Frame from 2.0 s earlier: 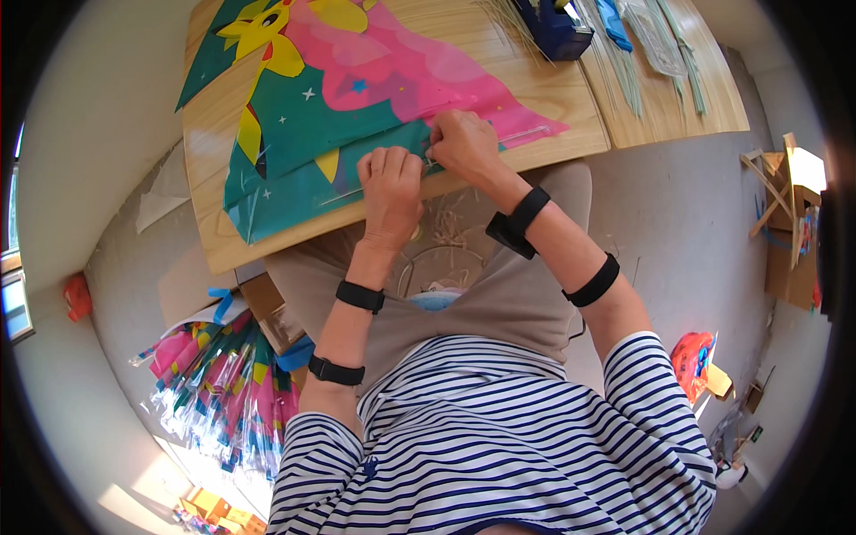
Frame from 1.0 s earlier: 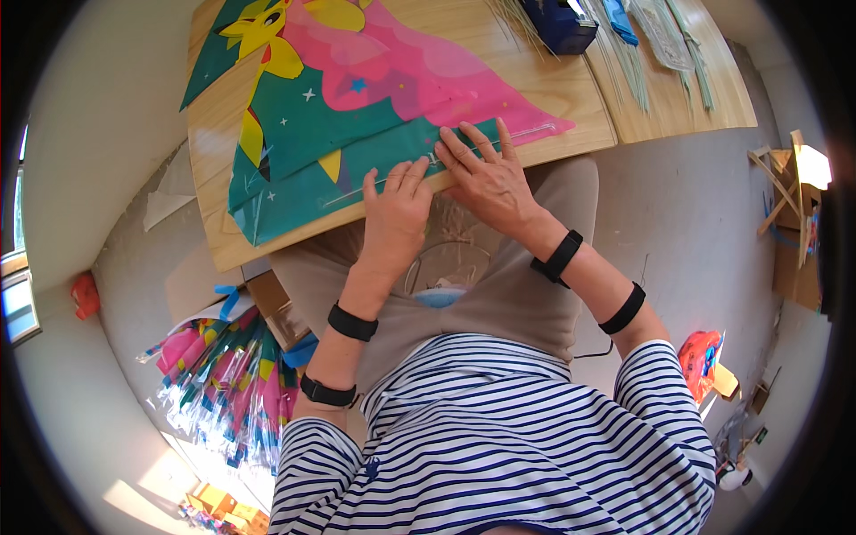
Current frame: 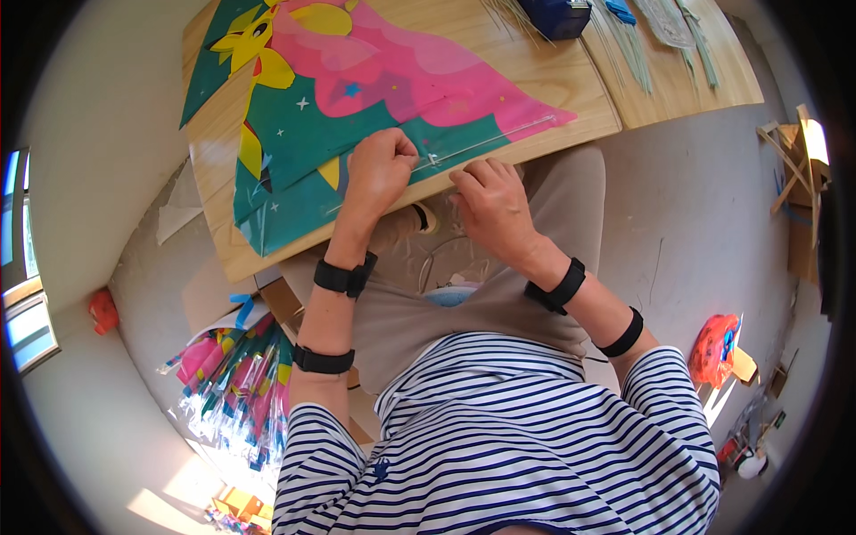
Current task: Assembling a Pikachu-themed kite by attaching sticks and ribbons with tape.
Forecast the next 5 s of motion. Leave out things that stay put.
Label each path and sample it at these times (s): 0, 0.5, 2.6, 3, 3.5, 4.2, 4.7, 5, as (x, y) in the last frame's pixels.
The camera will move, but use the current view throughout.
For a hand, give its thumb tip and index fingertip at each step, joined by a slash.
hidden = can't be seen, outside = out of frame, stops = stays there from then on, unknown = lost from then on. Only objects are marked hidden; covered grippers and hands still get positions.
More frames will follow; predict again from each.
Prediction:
Pikachu kite sheet: (368, 120) (369, 120) (369, 118) (362, 117) (338, 125) (344, 119) (326, 120) (293, 115)
left hand: (409, 159)/(405, 156) (412, 159)/(408, 156) (416, 181)/(425, 149) (406, 176)/(415, 137) (426, 195)/(430, 158) (329, 176)/(323, 153) (236, 155)/(237, 151) (185, 192)/(181, 182)
right hand: (460, 198)/(455, 177) (454, 199)/(441, 171) (444, 195)/(435, 169) (447, 194)/(444, 160) (456, 190)/(443, 152) (479, 172)/(468, 159) (503, 150)/(498, 145) (540, 104)/(531, 97)

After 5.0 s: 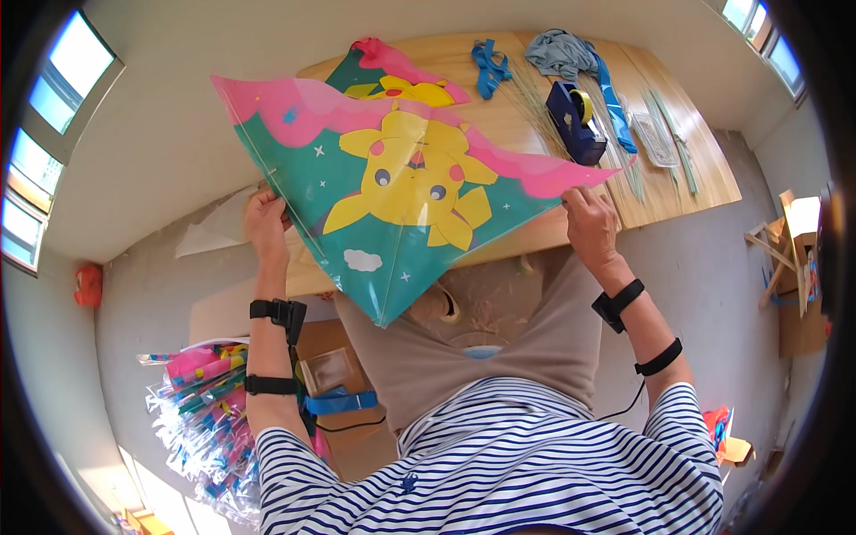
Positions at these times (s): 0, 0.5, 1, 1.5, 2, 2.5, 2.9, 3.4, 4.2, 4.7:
Pikachu kite sheet: (408, 174) (352, 91) (368, 200) (384, 208) (402, 211) (399, 196) stops
blue ribbon strip: hidden hidden hidden hidden hidden (260, 335) (261, 337) (326, 362) (486, 230) (595, 285)
blue ribbon strip: hidden hidden hidden hidden hidden hidden hidden hidden (385, 259) (335, 161)
left hand: (279, 199)/(277, 190) (133, 214)/(136, 197) (190, 142)/(193, 145) (265, 151)/(264, 151) (242, 245)/(231, 234) (260, 350)/(251, 342) (256, 343)/(249, 333) (402, 301)/(396, 279) (419, 176)/(405, 182) (386, 99)/(375, 89)
right hand: (573, 204)/(568, 198) (661, 104)/(661, 98) (575, 120)/(575, 113) (544, 150)/(544, 148) (563, 156)/(563, 148) (519, 218)/(517, 217) (517, 240)/(516, 240) (403, 284)/(402, 291) (565, 233)/(564, 232) (678, 313)/(677, 317)

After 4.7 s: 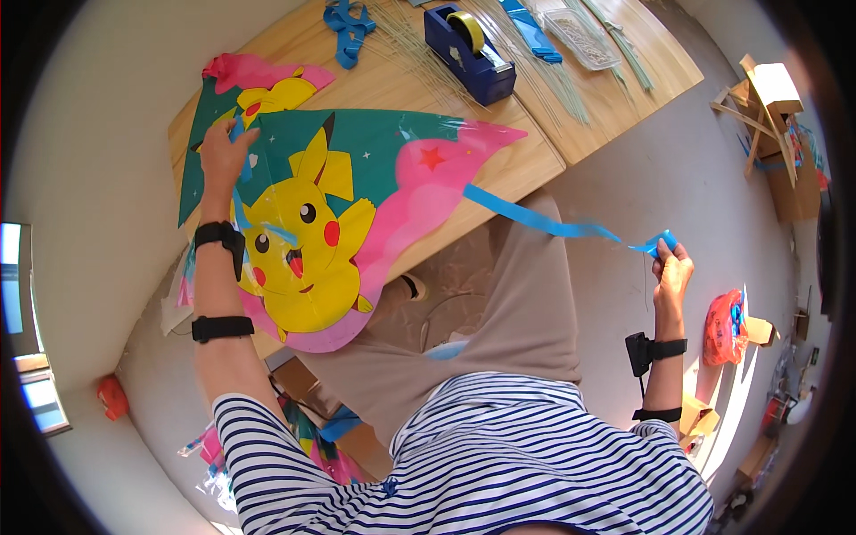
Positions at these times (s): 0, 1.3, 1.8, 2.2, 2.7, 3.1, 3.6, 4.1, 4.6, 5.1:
Pikachu kite sheet: (321, 214) (321, 214) (321, 214) (321, 214) (286, 204) (282, 190) stops
blue ribbon strip: (555, 226) (461, 267) (394, 360) (440, 390) (500, 270) (496, 271) (495, 276) (495, 275) (494, 283) (489, 278)
blue ribbon strip: (242, 201) (248, 145) stops
left hand: (250, 127)/(236, 122) (447, 302)/(435, 272) (345, 351)/(320, 312) (395, 354)/(398, 307) (391, 232)/(362, 203) (357, 210)/(322, 188) (478, 242)/(464, 207) (485, 237)/(469, 203) stops
right hand: (660, 238)/(660, 243) (457, 294)/(448, 259) (416, 422)/(400, 349) (419, 382)/(391, 335) (490, 239)/(492, 243) (487, 236)/(489, 240) (491, 245)/(494, 249) (493, 242)/(494, 247) (517, 117)/(525, 105) (496, 65)/(500, 69)

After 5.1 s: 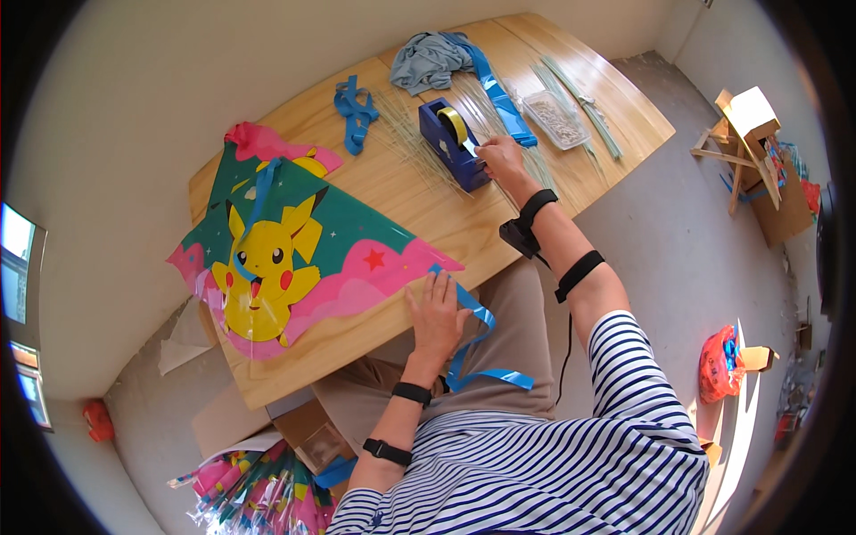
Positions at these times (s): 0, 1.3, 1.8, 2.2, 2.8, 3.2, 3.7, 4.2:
blue ribbon strip: (471, 342) (471, 341) (473, 340) (473, 340) (475, 339) (482, 329) stops
right hand: (476, 149)/(480, 153) (491, 167)/(490, 172) (493, 168)/(490, 169) (487, 167)/(484, 170) (445, 218)/(444, 216) (437, 248)/(436, 249) stops

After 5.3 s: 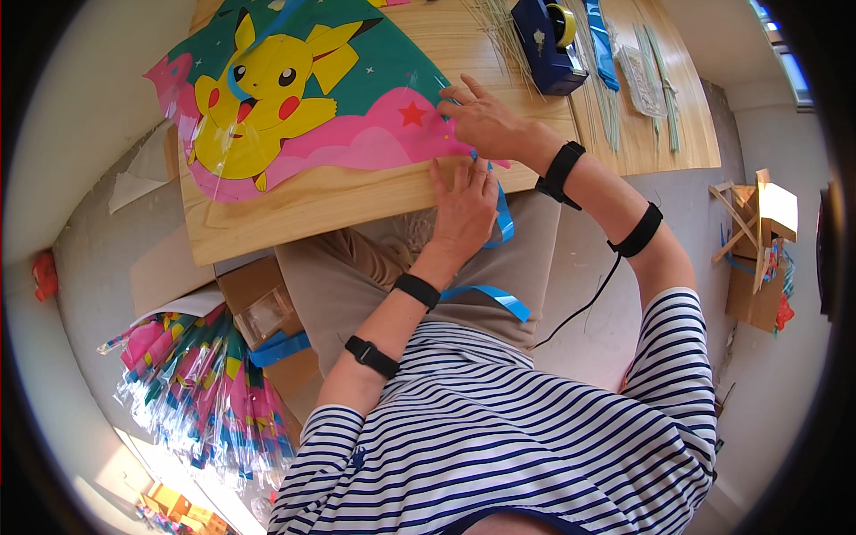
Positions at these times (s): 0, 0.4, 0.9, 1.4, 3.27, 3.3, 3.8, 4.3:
Pikachu kite sheet: (292, 87) (293, 85) (295, 85) (287, 91) (422, 96) (421, 95) (384, 88) (363, 103)
blue ribbon strip: (499, 241) (502, 240) (510, 237) (506, 242) (457, 243) stops
blue ribbon strip: (265, 33) (265, 33) (265, 33) hidden (392, 50) (391, 50) (409, 93) (361, 162)
left hand: (492, 211)/(490, 170) (492, 214)/(491, 172) (490, 213)/(491, 172) (490, 211)/(491, 170) (363, 188)/(342, 146) (365, 186)/(344, 145) (352, 149)/(333, 116) (305, 257)/(303, 232)
right hand: (472, 138)/(471, 141) (471, 127)/(469, 128) (473, 144)/(487, 141) (487, 136)/(502, 128) (452, 114)/(454, 102) (452, 111)/(454, 100) (410, 159)/(403, 163) (360, 247)/(362, 235)

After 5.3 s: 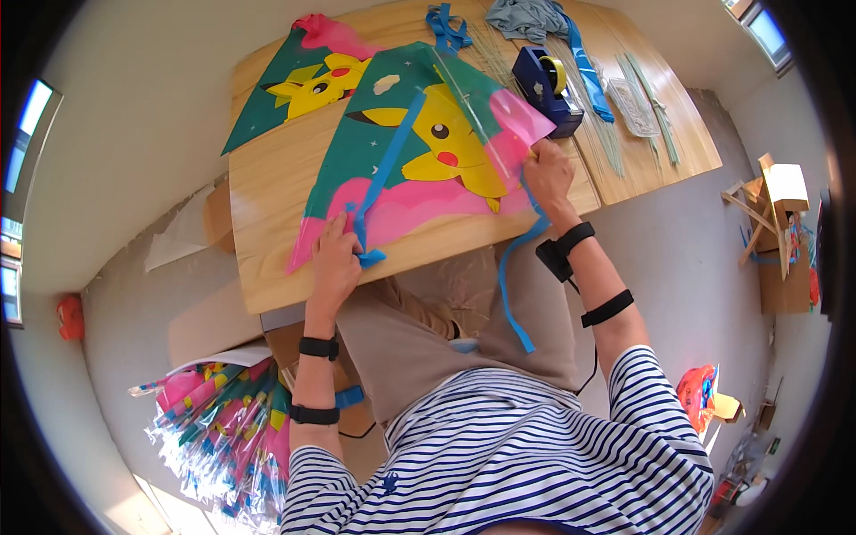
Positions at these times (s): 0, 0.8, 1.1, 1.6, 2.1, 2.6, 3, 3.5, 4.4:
blue ribbon strip: (384, 167) (407, 178) (411, 192) (437, 293) (408, 298) (423, 290) (412, 302) (401, 282) (413, 310)
left hand: (352, 251)/(354, 251) (417, 241)/(419, 235) (396, 267)/(402, 261) (377, 308)/(381, 300) (401, 309)/(403, 302) (357, 291)/(367, 291) (381, 288)/(376, 283) (378, 286)/(376, 267) (397, 294)/(399, 269)
right hand: (528, 156)/(533, 154) (437, 199)/(436, 168) (446, 191)/(448, 159) (437, 355)/(437, 343) (411, 308)/(407, 303) (438, 289)/(436, 292) (425, 309)/(427, 308) (400, 291)/(404, 296) (400, 301)/(401, 302)

